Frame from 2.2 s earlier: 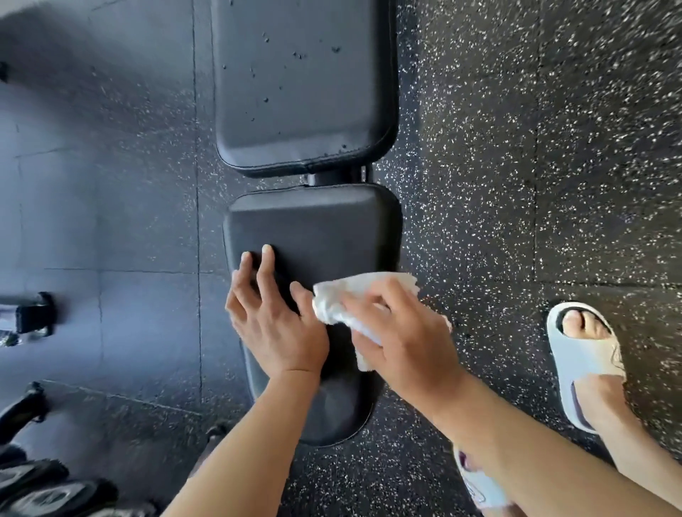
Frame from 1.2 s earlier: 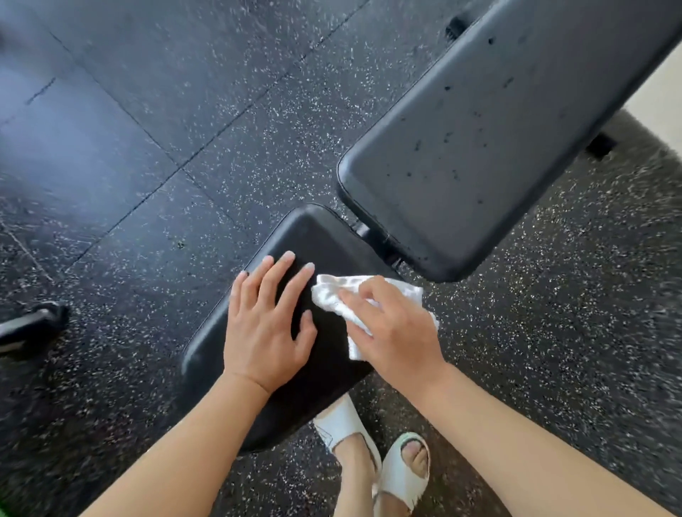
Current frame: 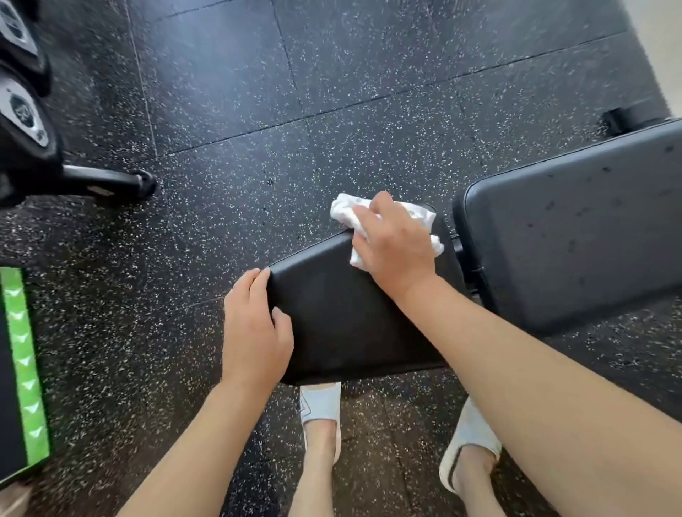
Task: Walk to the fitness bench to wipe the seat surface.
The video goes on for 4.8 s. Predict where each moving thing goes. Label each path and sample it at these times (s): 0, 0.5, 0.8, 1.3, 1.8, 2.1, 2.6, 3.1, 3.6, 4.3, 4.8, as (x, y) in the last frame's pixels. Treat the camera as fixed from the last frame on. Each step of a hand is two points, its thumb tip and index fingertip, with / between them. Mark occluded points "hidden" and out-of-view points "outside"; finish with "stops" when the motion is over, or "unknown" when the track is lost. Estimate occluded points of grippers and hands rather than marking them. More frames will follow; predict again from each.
white cleaning cloth: (371, 219) (422, 267) (497, 239) (475, 199) (524, 299) (483, 194) (546, 270) (466, 189) (566, 152) (592, 142) (521, 168)
left hand: (273, 314)/(263, 278) (352, 302)/(361, 268) (440, 267)/(452, 232) (451, 262)/(449, 231) (453, 265)/(454, 258) (452, 264)/(451, 252) (455, 261)/(449, 232) (474, 264)/(448, 233) (520, 244)/(487, 215) (512, 248)/(482, 217) (509, 250)/(479, 217)
right hand: (365, 225)/(364, 214) (425, 276)/(412, 259) (504, 244)/(506, 222) (472, 210)/(474, 202) (525, 310)/(513, 292) (484, 203)/(485, 196) (559, 279)/(544, 262) (464, 192)/(467, 188) (574, 141)/(571, 146) (597, 135)/(595, 142) (525, 173)/(528, 171)

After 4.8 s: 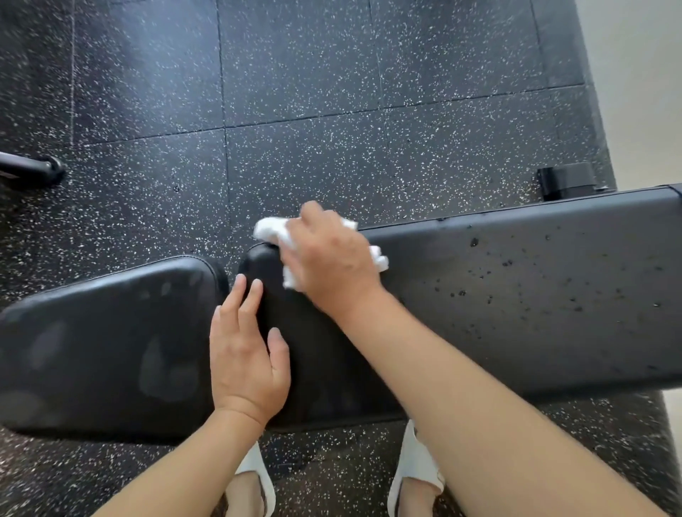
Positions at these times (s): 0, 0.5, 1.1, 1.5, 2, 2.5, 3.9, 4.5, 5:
white cleaning cloth: (293, 240) (334, 244) (411, 296) (396, 314) (294, 351) (305, 361) (287, 406) (402, 371) (485, 263)
left hand: (272, 327)/(254, 284) (271, 326)/(253, 283) (271, 328)/(252, 285) (269, 327)/(252, 284) (267, 330)/(255, 285) (255, 337)/(255, 283) (237, 359)/(245, 287) (347, 313)/(363, 271) (394, 315)/(390, 266)
right hand: (297, 246)/(303, 244) (332, 248)/(340, 248) (405, 303)/(409, 289) (403, 322)/(401, 305) (283, 356)/(287, 336) (304, 375)/(303, 353) (283, 427)/(277, 405) (402, 379)/(398, 360) (487, 264)/(484, 251)

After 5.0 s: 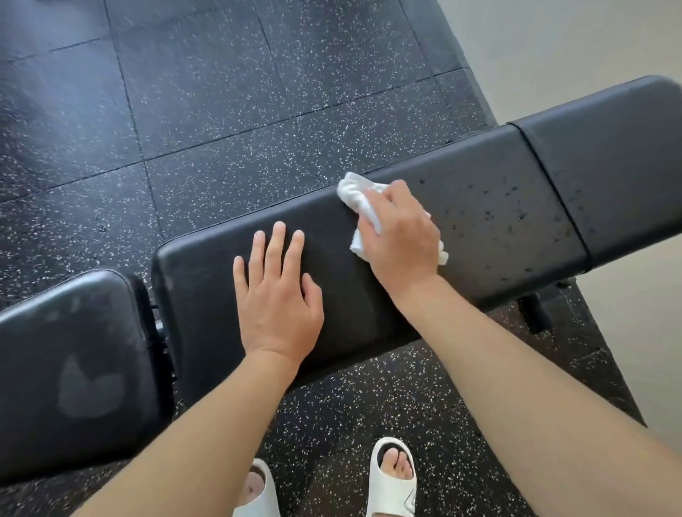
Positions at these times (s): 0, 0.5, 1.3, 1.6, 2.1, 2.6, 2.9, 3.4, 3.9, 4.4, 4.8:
white cleaning cloth: (371, 211) (381, 214) (356, 167) (337, 187) (307, 219) (380, 262) (333, 279) (354, 269) (463, 239) (526, 238) (462, 253)
left hand: (303, 276)/(292, 234) (302, 276)/(289, 235) (302, 278)/(290, 237) (302, 278)/(289, 236) (302, 277)/(288, 238) (303, 277)/(290, 238) (298, 273)/(290, 236) (297, 275)/(290, 236) (376, 237)/(381, 202) (398, 240)/(403, 201) (400, 236)/(401, 202)
right hand: (371, 211)/(368, 202) (387, 218)/(380, 206) (355, 160)/(360, 163) (344, 195)/(331, 181) (303, 235)/(308, 226) (377, 271)/(382, 252) (332, 284)/(327, 269) (356, 282)/(353, 261) (462, 247)/(460, 227) (527, 246)/(525, 224) (467, 266)/(463, 250)

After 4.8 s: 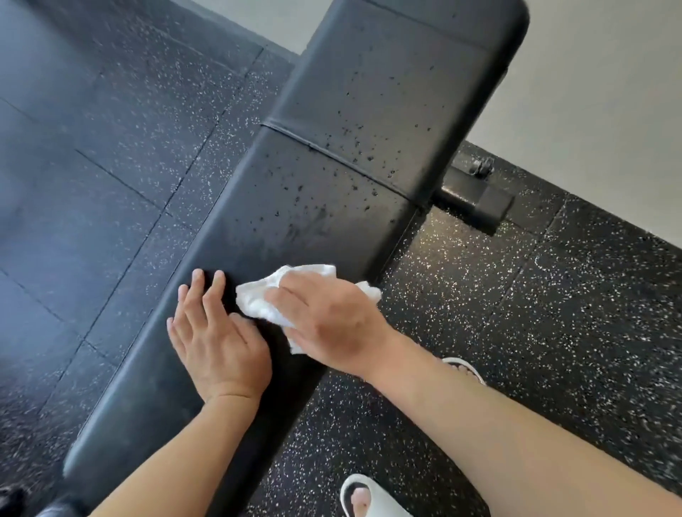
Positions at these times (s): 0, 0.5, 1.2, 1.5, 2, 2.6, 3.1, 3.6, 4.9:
white cleaning cloth: (282, 295) (275, 302) (274, 280) (187, 221) (289, 280) (321, 274) (227, 244) (215, 174) (303, 258)
right hand: (296, 303)/(283, 291) (278, 319)/(279, 302) (276, 285)/(275, 273) (175, 217)/(180, 209) (288, 284)/(289, 280) (322, 271)/(318, 269) (227, 243)/(228, 236) (214, 172)/(220, 168) (303, 255)/(295, 252)

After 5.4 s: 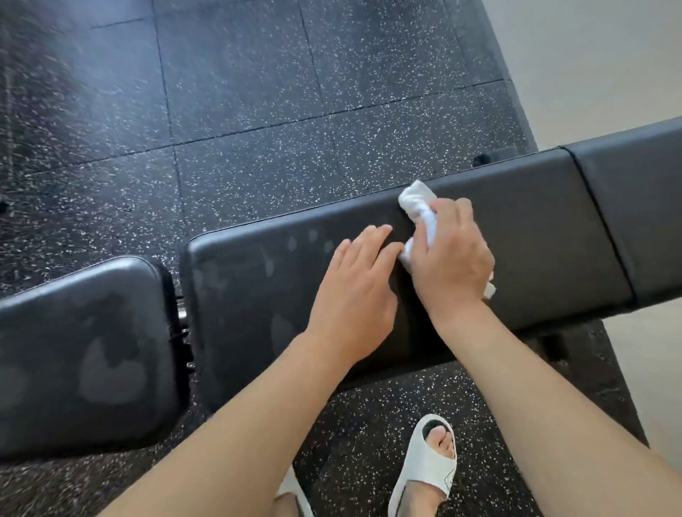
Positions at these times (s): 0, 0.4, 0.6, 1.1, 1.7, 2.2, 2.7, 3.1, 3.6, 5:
white cleaning cloth: (424, 224) (234, 281) (358, 234) (243, 242) (248, 300) (368, 269) (313, 195) (173, 231) (346, 192) (176, 241)
left hand: (378, 287)/(392, 245) (226, 343)/(227, 312) (227, 346)/(238, 316) (230, 346)/(238, 314) (235, 338)/(233, 308) (229, 346)/(237, 316) (205, 298)/(201, 271) (180, 268)/(179, 263) (192, 266)/(182, 252) (196, 268)/(189, 260)
right hand: (424, 220)/(435, 217) (234, 294)/(235, 282) (363, 243)/(350, 219) (249, 247)/(249, 237) (250, 317)/(249, 312) (368, 279)/(374, 270) (307, 191)/(321, 189) (157, 226)/(179, 226) (331, 184)/(340, 193) (170, 232)/(179, 237)

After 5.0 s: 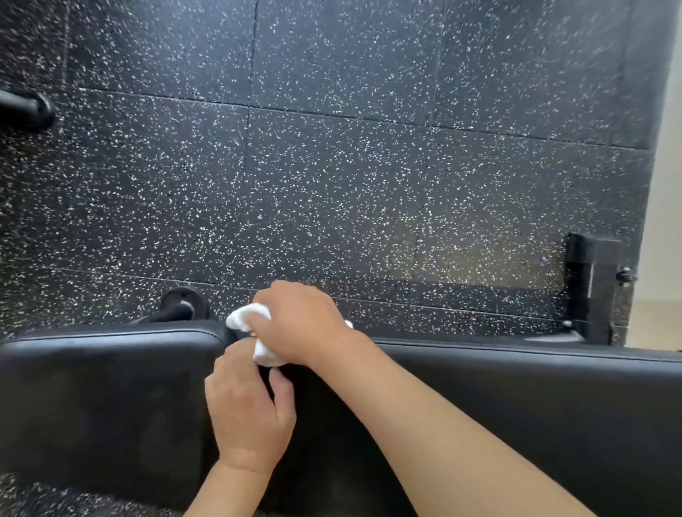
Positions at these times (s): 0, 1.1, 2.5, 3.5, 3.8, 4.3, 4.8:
white cleaning cloth: (259, 328) (614, 339) (635, 368) outside outside outside outside
left hand: (276, 372)/(266, 348) (525, 356)/(509, 341) (556, 359)/(537, 342) (608, 499)/(647, 485) (613, 500)/(645, 484) (613, 503)/(647, 488) (616, 506)/(651, 495)
right hand: (255, 315)/(263, 323) (613, 335)/(617, 345) (634, 371)/(637, 372) outside outside outside outside

